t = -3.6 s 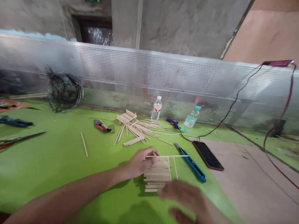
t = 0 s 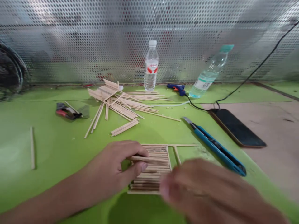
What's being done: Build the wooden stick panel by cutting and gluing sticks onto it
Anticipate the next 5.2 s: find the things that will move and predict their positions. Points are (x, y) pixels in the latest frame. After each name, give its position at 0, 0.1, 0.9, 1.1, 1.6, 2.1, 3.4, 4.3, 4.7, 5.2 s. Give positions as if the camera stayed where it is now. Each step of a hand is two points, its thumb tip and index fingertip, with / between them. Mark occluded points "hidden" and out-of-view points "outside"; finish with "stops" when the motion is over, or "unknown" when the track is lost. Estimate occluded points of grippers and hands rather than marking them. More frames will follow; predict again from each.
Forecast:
short strip of glued sticks: (149, 160) (150, 162) (161, 138) (160, 131) (154, 132) (153, 134) (153, 131) (152, 133) stops
left hand: (144, 162)/(146, 163) (145, 164)/(147, 166) (147, 176)/(145, 175) (153, 195)/(160, 190) (163, 196)/(169, 198) (153, 189)/(163, 200) (150, 186)/(160, 190) (155, 187)/(161, 187) (150, 187)/(156, 184) (134, 174)/(142, 173)
right hand: (174, 208)/(153, 212) (177, 187)/(157, 178) (177, 144)/(173, 147) (173, 137)/(168, 139) (168, 139)/(162, 140) (167, 140)/(161, 141) (166, 135)/(161, 137) stops

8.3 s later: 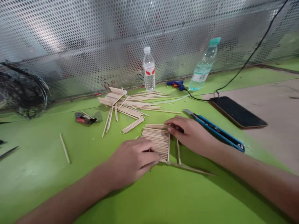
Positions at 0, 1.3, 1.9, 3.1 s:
wooden stick panel with long side rails: (157, 142) (160, 147) (160, 144) (159, 156)
left hand: (155, 161)/(160, 162) (136, 137)/(139, 138) (160, 166)/(161, 167) (138, 165)/(136, 170)
right hand: (170, 127)/(165, 125) (172, 161)/(174, 168) (175, 163)/(173, 169) (179, 170)/(173, 179)

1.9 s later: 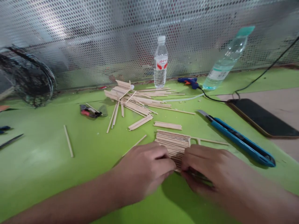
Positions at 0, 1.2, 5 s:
wooden stick panel with long side rails: (172, 147) (170, 160) hidden
left hand: (172, 172)/(172, 172) (147, 169)/(145, 174) (145, 159)/(142, 165)
right hand: (189, 170)/(186, 177) (194, 179)/(187, 189) unknown

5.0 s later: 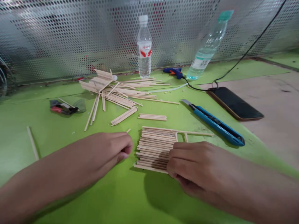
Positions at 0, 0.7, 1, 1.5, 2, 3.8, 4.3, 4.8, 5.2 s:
wooden stick panel with long side rails: hidden (159, 148) (159, 149) (156, 149) (154, 148) stops
narrow strip of glued sticks: (124, 116) (124, 116) (124, 116) (124, 116) (124, 116) (124, 116) (124, 116) (125, 115) (133, 121)
single thin wooden stick: (128, 131) (128, 131) (128, 131) (128, 131) (128, 131) hidden (110, 113) (107, 115) (106, 116)
left hand: (128, 153)/(125, 160) (142, 166)/(146, 171) (143, 169)/(147, 173) (145, 174)/(147, 180) (145, 174)/(144, 181) (108, 120)/(102, 127) (110, 112)/(110, 114) (125, 121)/(125, 118) (132, 123)/(134, 122)

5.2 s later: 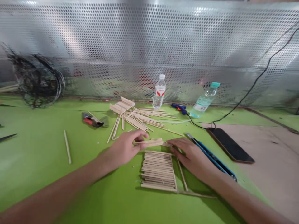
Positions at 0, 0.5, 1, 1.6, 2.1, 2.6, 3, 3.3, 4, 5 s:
short strip of glued sticks: (166, 144) (166, 142) (162, 145) (158, 150) (157, 150) (157, 151) (157, 151) (160, 148) (169, 134) (171, 145)
narrow strip of glued sticks: (149, 143) (157, 153) (167, 184) (169, 187) (165, 184) (164, 186) (165, 187) (166, 178) (163, 151) (161, 151)
left hand: (147, 145)/(148, 144) (155, 154)/(155, 153) (157, 188)/(159, 189) (160, 192)/(162, 187) (157, 188)/(162, 188) (153, 190)/(159, 191) (155, 189)/(157, 191) (153, 176)/(156, 177) (161, 152)/(158, 149) (157, 153)/(156, 151)
right hand: (173, 147)/(167, 142) (173, 146)/(168, 143) (171, 148)/(168, 147) (168, 151)/(164, 150) (168, 151)/(164, 151) (169, 152)/(165, 151) (169, 152)/(164, 151) (172, 149)/(167, 148) (181, 139)/(178, 137) (184, 149)/(181, 148)

